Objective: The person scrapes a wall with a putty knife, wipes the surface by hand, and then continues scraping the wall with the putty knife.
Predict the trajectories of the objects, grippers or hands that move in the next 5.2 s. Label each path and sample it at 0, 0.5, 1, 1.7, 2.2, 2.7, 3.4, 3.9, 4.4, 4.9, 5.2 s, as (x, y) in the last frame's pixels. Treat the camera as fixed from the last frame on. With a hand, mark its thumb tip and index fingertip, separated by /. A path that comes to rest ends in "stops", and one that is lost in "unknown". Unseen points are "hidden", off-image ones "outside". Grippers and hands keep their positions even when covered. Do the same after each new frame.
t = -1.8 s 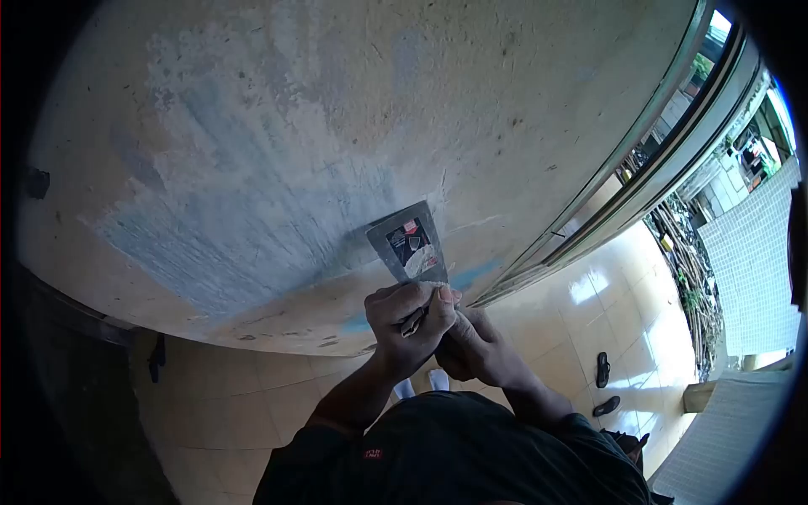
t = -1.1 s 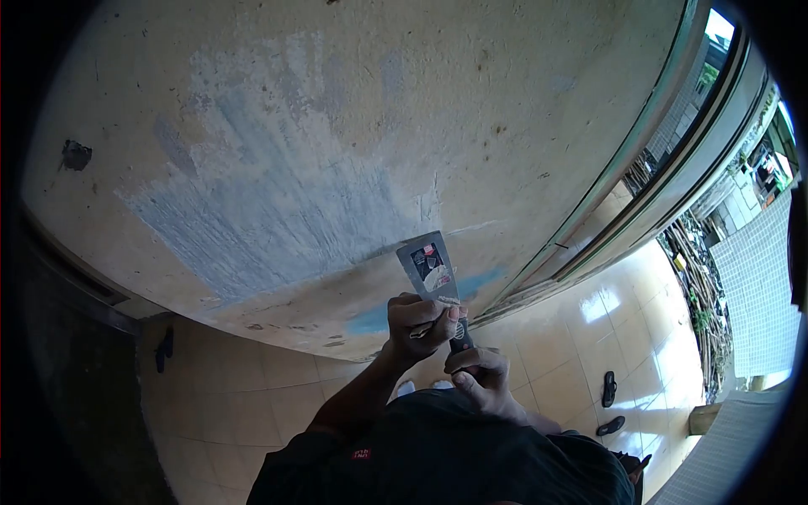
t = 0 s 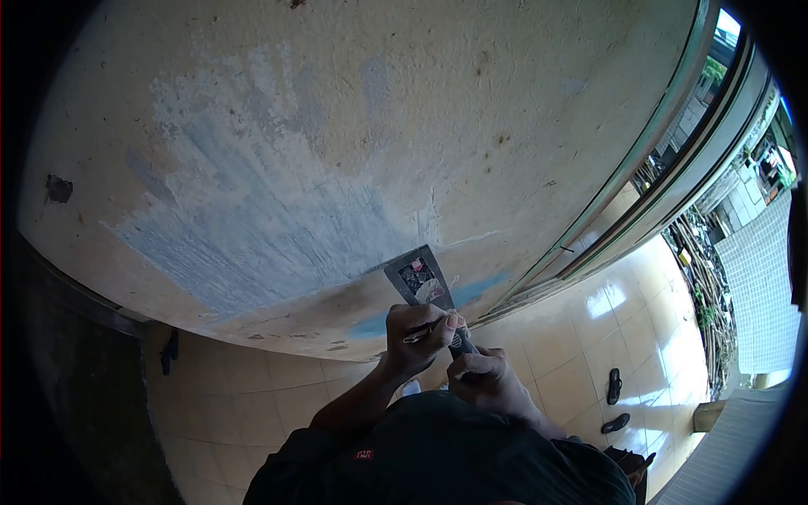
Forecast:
putty knife with black and orange handle: (433, 297) (433, 290) (424, 298) (421, 289) (411, 275) (415, 287) (416, 285) (425, 280) (420, 270) (418, 271) (429, 276)
small folded piece of sandpaper: (419, 333) (412, 330) (408, 337) (401, 334) (387, 326) (396, 334) (400, 333) (408, 324) (398, 322) (396, 328) (403, 328)
left hand: (453, 314)/(450, 322) (445, 307)/(439, 327) (438, 315)/(431, 332) (438, 309)/(433, 327) (428, 295)/(422, 318) (435, 309)/(429, 326) (438, 305)/(432, 321) (444, 300)/(438, 316) (438, 294)/(437, 310) (439, 294)/(429, 318) (444, 298)/(433, 320)
right hand: (453, 385)/(455, 377) (439, 387)/(440, 379) (439, 384)/(440, 378) (439, 387)/(438, 379) (431, 381)/(431, 375) (439, 389)/(436, 379) (444, 386)/(442, 375) (446, 387)/(444, 377) (443, 384)/(441, 378) (441, 400)/(441, 383) (434, 403)/(435, 381)

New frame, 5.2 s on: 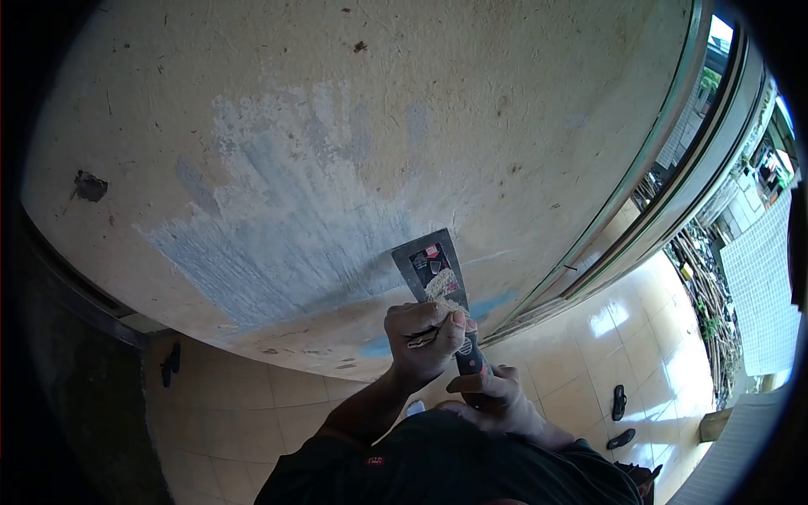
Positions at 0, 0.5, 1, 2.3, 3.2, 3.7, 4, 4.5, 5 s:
putty knife with black and orange handle: (446, 292) (451, 301) (457, 300) (453, 298) (446, 290) (447, 288) (454, 303) (480, 327) (463, 322)
small folded piece of sandpaper: (423, 338) (435, 346) (441, 339) (437, 339) (429, 335) (427, 334) (390, 365) (435, 327) (415, 325)
left hand: (461, 311)/(450, 331) (472, 318)/(460, 338) (477, 320)/(474, 327) (471, 317)/(470, 324) (465, 308)/(463, 317) (470, 309)/(467, 316) (434, 343)/(430, 311) (475, 307)/(461, 259) (458, 303)/(462, 299)
right hand: (448, 411)/(450, 389) (464, 382)/(490, 328) (467, 377)/(482, 328) (474, 376)/(484, 320) (471, 376)/(481, 313) (472, 383)/(482, 312) (481, 376)/(495, 308) (521, 399)/(482, 357) (467, 393)/(491, 330)

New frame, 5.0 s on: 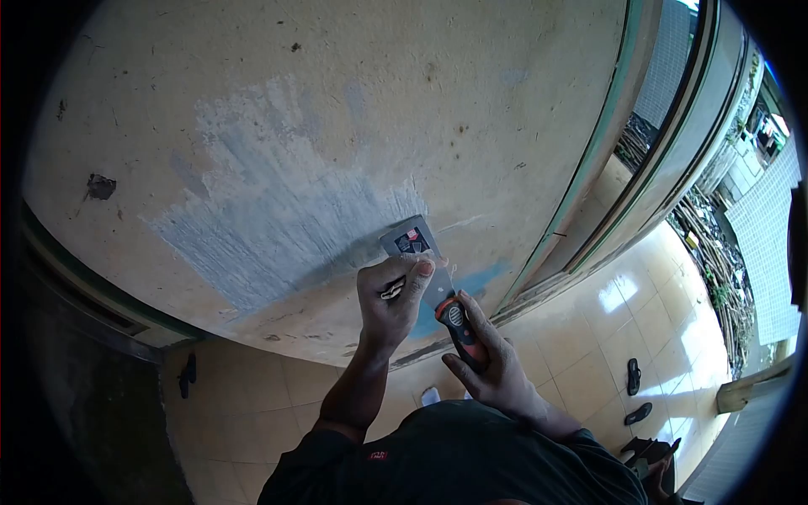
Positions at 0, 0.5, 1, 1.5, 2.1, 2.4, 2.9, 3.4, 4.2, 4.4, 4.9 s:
putty knife with black and orange handle: (438, 284) (427, 283) (413, 277) (414, 265) (407, 257) (405, 260) (410, 280) (411, 265) (407, 254) (407, 258) (403, 249)
small folded piece of sandpaper: (391, 289) (378, 295) (367, 291) (363, 282) (355, 274) (353, 275) (362, 294) (358, 280) (356, 272) (356, 280) (350, 271)
left hand: (430, 264)/(436, 262) (414, 254)/(422, 269) (398, 249)/(403, 274) (389, 237)/(392, 270) (376, 232)/(386, 256) (379, 231)/(387, 256) (387, 250)/(386, 288) (381, 233)/(389, 270) (378, 230)/(383, 268) (376, 237)/(368, 258) (361, 225)/(370, 262)
right hand: (452, 357)/(467, 291) (451, 362)/(452, 293) (442, 363)/(430, 296) (441, 340)/(427, 279) (436, 337)/(420, 271) (434, 343)/(421, 274) (445, 357)/(429, 288) (442, 347)/(427, 273) (440, 346)/(422, 273) (437, 345)/(420, 269) (439, 341)/(419, 268)

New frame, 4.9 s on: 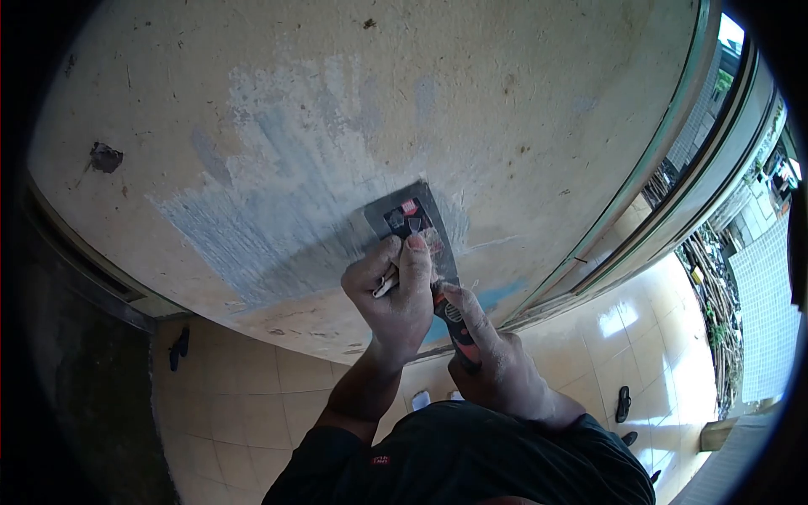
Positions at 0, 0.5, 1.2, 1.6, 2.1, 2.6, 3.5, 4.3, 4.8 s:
putty knife with black and orange handle: (441, 265) (435, 278) (451, 276) (453, 263) (453, 265) (458, 284) (457, 262) (458, 290) (467, 271)
small folded piece of sandpaper: (384, 284) (383, 294) (399, 291) (399, 282) (400, 286) (413, 299) (405, 277) (413, 302) (418, 282)
left hand: (402, 236)/(406, 276) (404, 243)/(409, 280) (424, 240)/(426, 282) (423, 237)/(426, 274) (422, 234)/(424, 279) (433, 254)/(435, 290) (425, 243)/(411, 242) (429, 266)/(416, 263) (436, 240)/(445, 268)
right hand: (462, 362)/(454, 286) (457, 363)/(454, 290) (470, 366)/(466, 291) (473, 357)/(468, 283) (481, 358)/(470, 284) (481, 369)/(475, 297) (482, 354)/(477, 286) (472, 359)/(473, 295) (487, 363)/(481, 292)

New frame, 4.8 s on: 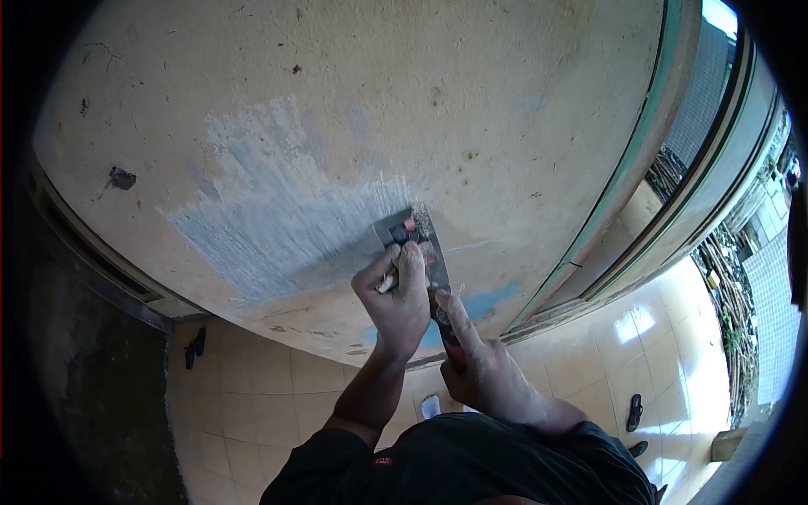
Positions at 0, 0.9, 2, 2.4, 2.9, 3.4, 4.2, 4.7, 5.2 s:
putty knife with black and orange handle: (434, 274) (428, 291) (448, 295) (447, 281) (446, 267) (447, 287) (444, 272) (444, 290) (442, 271)
small folded piece of sandpaper: (386, 283) (384, 297) (409, 302) (407, 287) (404, 278) (406, 289) (400, 272) (406, 292) (399, 270)
left hand: (403, 245)/(413, 271) (396, 258)/(408, 266) (422, 264)/(437, 264) (422, 249)/(437, 267) (419, 239)/(437, 251) (416, 252)/(434, 270) (422, 241)/(438, 256) (418, 254)/(434, 262) (418, 235)/(436, 255)
right hand: (458, 364)/(449, 294) (461, 366)/(447, 302) (474, 358)/(461, 304) (474, 354)/(461, 295) (475, 351)/(461, 282) (472, 356)/(463, 297) (466, 362)/(454, 292) (462, 361)/(457, 303) (460, 357)/(449, 292)

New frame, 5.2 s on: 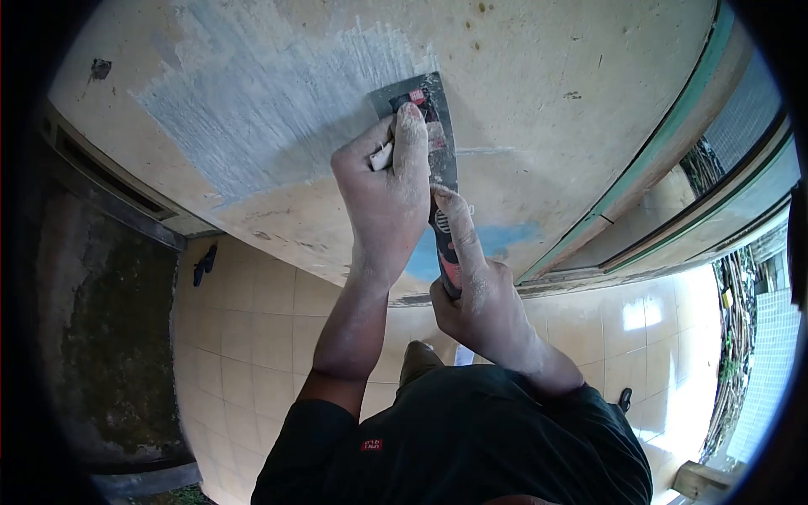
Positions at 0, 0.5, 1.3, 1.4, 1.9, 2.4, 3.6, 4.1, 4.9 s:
putty knife with black and orange handle: (441, 170) (438, 188) (431, 143) (426, 153) (407, 162) (387, 167) (440, 337) (462, 334) (468, 277)
small folded piece of sandpaper: (380, 157) (380, 179) (361, 120) (357, 133) (331, 134) (321, 146) (443, 393) (470, 394) (414, 400)
left hand: (410, 112)/(433, 146) (408, 119)/(428, 134) (402, 78)/(414, 96) (400, 85)/(417, 103) (368, 83)/(389, 90) (352, 100)/(376, 108) (458, 384)/(456, 372) (483, 378)/(479, 364) (455, 392)/(457, 372)
right hand: (450, 292)/(448, 202) (450, 295)/(449, 202) (441, 298)/(438, 181) (440, 306)/(439, 194) (432, 292)/(431, 178) (413, 307)/(400, 193) (465, 375)/(454, 371) (495, 375)/(481, 360) (446, 375)/(445, 360)

